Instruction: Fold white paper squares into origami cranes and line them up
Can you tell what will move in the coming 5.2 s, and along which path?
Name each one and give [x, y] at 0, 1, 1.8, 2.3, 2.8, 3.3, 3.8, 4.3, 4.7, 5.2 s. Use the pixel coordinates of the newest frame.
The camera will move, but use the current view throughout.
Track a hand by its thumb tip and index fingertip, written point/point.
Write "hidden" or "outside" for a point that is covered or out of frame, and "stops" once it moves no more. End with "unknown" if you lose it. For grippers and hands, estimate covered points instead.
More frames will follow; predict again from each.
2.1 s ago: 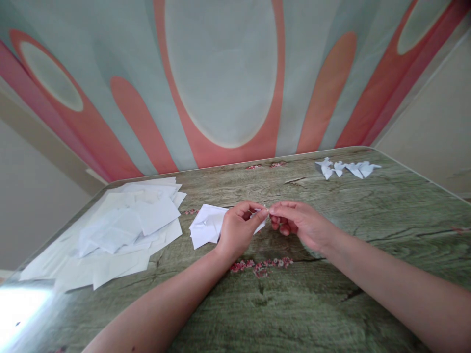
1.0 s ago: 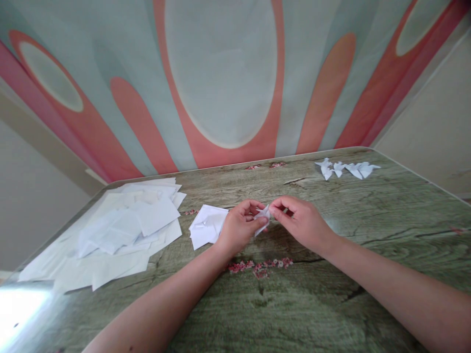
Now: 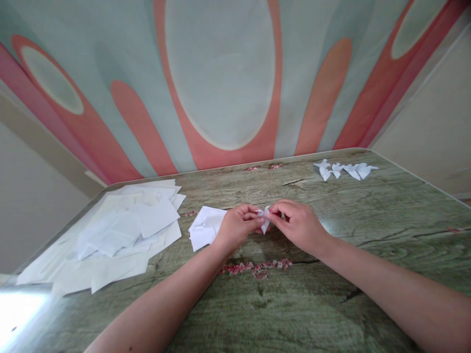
left hand: [269, 221]/[263, 215] [266, 218]/[263, 222] [263, 212]/[261, 214] [266, 215]/[263, 220] [269, 220]/[264, 225] [271, 220]/[263, 226] [270, 221]/[263, 226] [271, 222]/[265, 225] [271, 221]/[265, 226] [268, 217]/[265, 222]
right hand: [269, 215]/[271, 220] [272, 206]/[264, 207] [270, 210]/[270, 212] [270, 216]/[265, 212] [271, 219]/[269, 219] [271, 219]/[267, 219] [270, 220]/[270, 225] [271, 218]/[271, 221] [271, 218]/[267, 221] [270, 218]/[266, 221]

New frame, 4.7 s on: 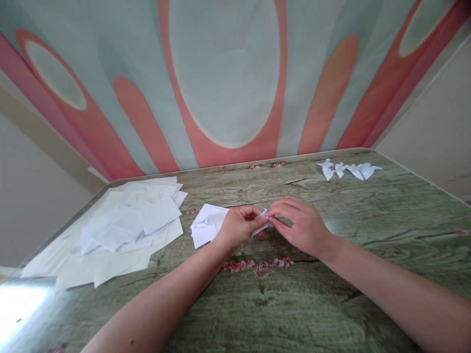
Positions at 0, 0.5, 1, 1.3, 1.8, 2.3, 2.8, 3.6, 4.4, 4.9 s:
white origami crane: [263, 221] [262, 218] [261, 216] [260, 215] [261, 214] [260, 216] [263, 218] [266, 221] [304, 171] [309, 164]
left hand: [273, 220]/[267, 225] [270, 216]/[267, 220] [269, 211]/[267, 216] [267, 210]/[266, 214] [267, 208]/[266, 213] [270, 213]/[265, 217] [271, 217]/[267, 220] [274, 223]/[267, 211] [274, 233]/[274, 219] [274, 234]/[278, 229]
right hand: [273, 217]/[269, 220] [272, 216]/[268, 220] [272, 214]/[273, 217] [269, 214]/[271, 216] [271, 212]/[270, 216] [270, 213]/[270, 217] [272, 215]/[273, 221] [269, 218]/[271, 222] [306, 171]/[307, 172] [312, 158]/[315, 152]

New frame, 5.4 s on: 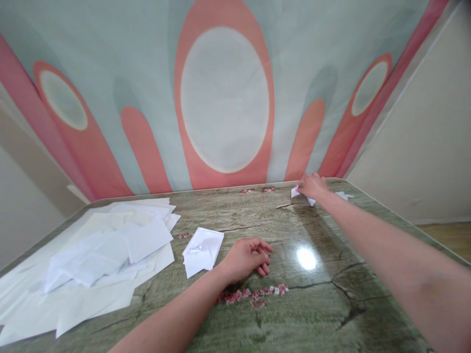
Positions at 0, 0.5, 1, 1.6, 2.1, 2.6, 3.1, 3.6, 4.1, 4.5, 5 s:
white origami crane: [296, 192] [295, 193] [261, 240] [257, 232] [258, 233] [257, 233] [256, 231] [257, 244] [258, 247] [259, 247] [256, 244]
left hand: [271, 260]/[273, 255] [269, 257]/[272, 252] [264, 237]/[259, 241] [259, 233]/[253, 237] [263, 237]/[256, 240] [261, 238]/[254, 239] [260, 235]/[253, 238] [255, 247]/[255, 248] [255, 246]/[255, 246] [254, 247]/[254, 246] [250, 245]/[252, 242]

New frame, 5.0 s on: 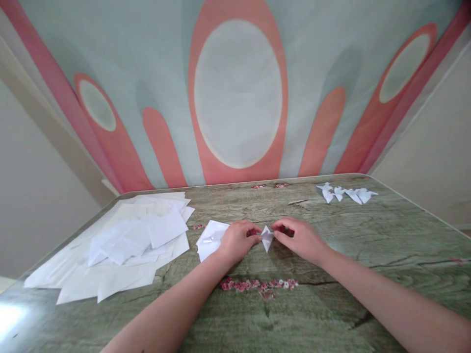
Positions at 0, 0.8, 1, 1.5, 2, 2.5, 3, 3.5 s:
white origami crane: [266, 237] [268, 239] [269, 233] [274, 236] [275, 230] [280, 233] [309, 185] [310, 184]
left hand: [260, 238]/[263, 234] [262, 237]/[264, 238] [262, 235]/[264, 237] [268, 234]/[270, 239] [264, 228]/[267, 227] [270, 239]/[267, 229] [269, 236]/[270, 233] [269, 235]/[271, 232]
right hand: [277, 233]/[272, 232] [272, 235]/[273, 240] [272, 231]/[273, 233] [275, 237]/[275, 242] [278, 232]/[280, 237] [286, 226]/[285, 230] [310, 179]/[311, 173] [330, 191]/[330, 190]

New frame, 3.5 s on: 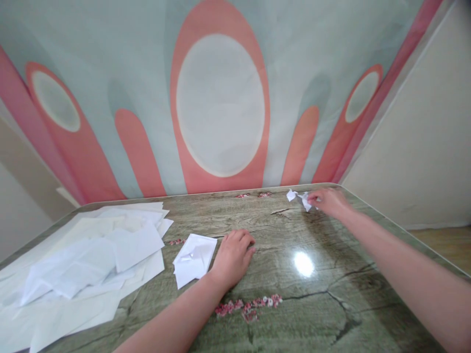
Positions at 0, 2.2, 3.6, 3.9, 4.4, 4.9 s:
small white origami crane: hidden [352, 215] [277, 240] [277, 247] stops
left hand: [254, 249]/[255, 246] [226, 245]/[230, 246] [273, 238]/[274, 245] [279, 245]/[279, 242] [274, 252]/[276, 245] [271, 252]/[277, 255]
right hand: [310, 201]/[310, 200] [346, 214]/[348, 215] [277, 240]/[283, 254] [279, 246]/[287, 257] [279, 247]/[280, 249] [281, 250]/[284, 255]

